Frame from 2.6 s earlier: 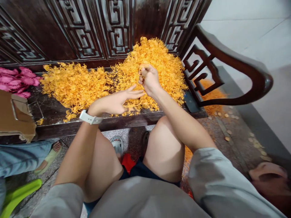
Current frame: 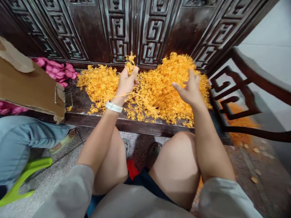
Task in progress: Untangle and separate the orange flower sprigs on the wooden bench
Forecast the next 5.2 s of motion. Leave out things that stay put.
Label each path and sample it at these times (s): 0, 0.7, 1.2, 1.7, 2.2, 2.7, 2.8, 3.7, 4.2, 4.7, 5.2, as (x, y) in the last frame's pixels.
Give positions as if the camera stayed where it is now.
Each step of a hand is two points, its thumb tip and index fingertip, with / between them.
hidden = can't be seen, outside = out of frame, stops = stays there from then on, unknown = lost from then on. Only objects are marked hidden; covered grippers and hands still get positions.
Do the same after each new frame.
orange flower sprig: (132, 70) hidden hidden (159, 82) (164, 88) (171, 91) (171, 93) (158, 78) (142, 69) (151, 79) (158, 87)
left hand: (140, 61)/(138, 68) (153, 87)/(155, 91) (155, 90)/(156, 69) (160, 76)/(156, 65) (170, 91)/(164, 89) (178, 83)/(170, 89) (181, 89)/(170, 94) (158, 67)/(166, 74) (140, 64)/(145, 68) unknown
right hand: (172, 77)/(174, 74) (141, 120)/(152, 123) (161, 85)/(161, 89) (158, 85)/(159, 87) (174, 76)/(167, 77) (181, 77)/(168, 80) (179, 80)/(168, 83) (207, 92)/(196, 101) (157, 91)/(156, 86) (160, 81)/(160, 86) (164, 79)/(159, 81)

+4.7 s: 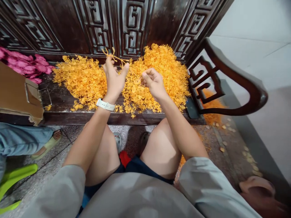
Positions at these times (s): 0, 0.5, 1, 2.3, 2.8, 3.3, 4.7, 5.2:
orange flower sprig: (132, 69) (141, 77) (154, 83) (147, 62) (146, 85) (131, 81) (140, 79) (141, 78)
right hand: (141, 70)/(143, 76) (145, 69)/(141, 71) (166, 64)/(167, 72) (149, 67)/(144, 79) (155, 66)/(146, 75) (135, 80)/(139, 69) (145, 71)/(144, 80) (145, 67)/(149, 82)

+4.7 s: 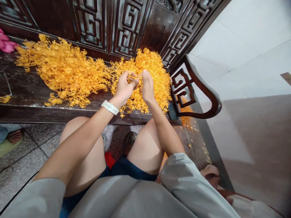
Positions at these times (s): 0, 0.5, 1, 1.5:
orange flower sprig: (135, 79) (136, 78) (138, 82) (143, 75)
left hand: (140, 80)/(136, 77) (142, 72)/(136, 74) (139, 73)/(138, 72) (131, 69)/(133, 66)
right hand: (142, 72)/(138, 80) (142, 68)/(143, 83) (144, 64)/(140, 83) (164, 71)/(154, 92)

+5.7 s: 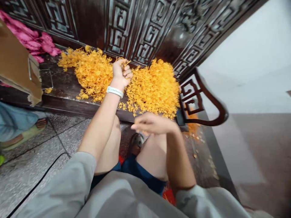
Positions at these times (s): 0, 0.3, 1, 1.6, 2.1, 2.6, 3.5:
orange flower sprig: (124, 64) (131, 74) (174, 127) hidden hidden hidden hidden
orange flower sprig: hidden hidden hidden hidden (127, 84) (132, 78) (145, 64)
left hand: (126, 59)/(126, 62) (136, 66)/(133, 70) (168, 139)/(171, 134) (122, 92)/(124, 86) (126, 88)/(124, 84) (122, 89)/(111, 77) (137, 70)/(132, 72)
right hand: (130, 129)/(138, 133) (183, 87)/(176, 94) (179, 125)/(176, 122) (166, 123)/(165, 120) (128, 86)/(128, 83) unknown

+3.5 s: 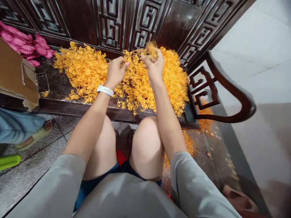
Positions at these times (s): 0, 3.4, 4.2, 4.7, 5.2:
orange flower sprig: (140, 53) (108, 53) (131, 54) (137, 55) (132, 71)
right hand: (144, 49)/(146, 50) (123, 70)/(125, 70) (154, 63)/(141, 65) unknown

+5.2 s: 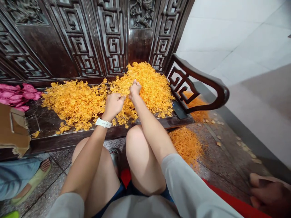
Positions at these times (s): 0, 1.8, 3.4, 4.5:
orange flower sprig: (108, 92) (99, 76) (69, 78) (88, 81)
left hand: (125, 96)/(121, 104) (106, 86)/(104, 97) (92, 82)/(92, 89) (101, 80)/(102, 87)
right hand: (135, 78)/(134, 84) (141, 75)/(142, 80) (147, 77)/(147, 80) (110, 76)/(118, 88)

